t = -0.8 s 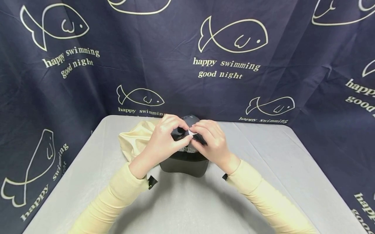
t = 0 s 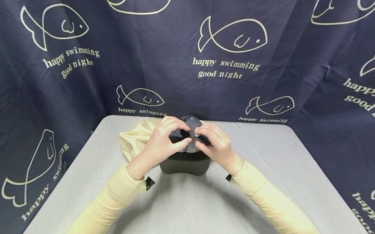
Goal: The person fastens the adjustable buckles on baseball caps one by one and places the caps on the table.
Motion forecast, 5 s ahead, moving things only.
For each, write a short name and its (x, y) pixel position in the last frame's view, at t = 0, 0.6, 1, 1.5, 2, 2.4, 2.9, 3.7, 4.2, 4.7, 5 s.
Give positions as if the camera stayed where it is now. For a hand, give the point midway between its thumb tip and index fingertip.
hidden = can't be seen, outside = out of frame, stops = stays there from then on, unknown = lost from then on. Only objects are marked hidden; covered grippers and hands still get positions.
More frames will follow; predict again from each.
left hand: (193, 136) (192, 137) (186, 132) (180, 128) (181, 130) (182, 130) (181, 130) (180, 130) (180, 130) stops
right hand: (200, 134) (202, 135) (205, 138) (210, 141) (209, 147) (209, 151) (207, 157) (211, 140) (207, 138) stops

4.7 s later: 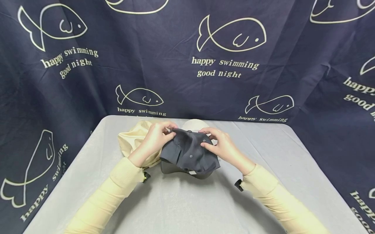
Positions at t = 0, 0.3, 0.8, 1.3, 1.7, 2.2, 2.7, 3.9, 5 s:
dark navy baseball cap: (190, 152) (189, 153) (192, 151) (204, 147) (220, 137) (237, 126) (247, 122) (254, 123) (250, 138)
left hand: (179, 131) (179, 132) (182, 130) (192, 124) (205, 114) (223, 106) (237, 105) (243, 114) (248, 142)
right hand: (204, 139) (204, 140) (210, 138) (224, 133) (239, 123) (255, 112) (264, 108) (268, 113) (271, 141)

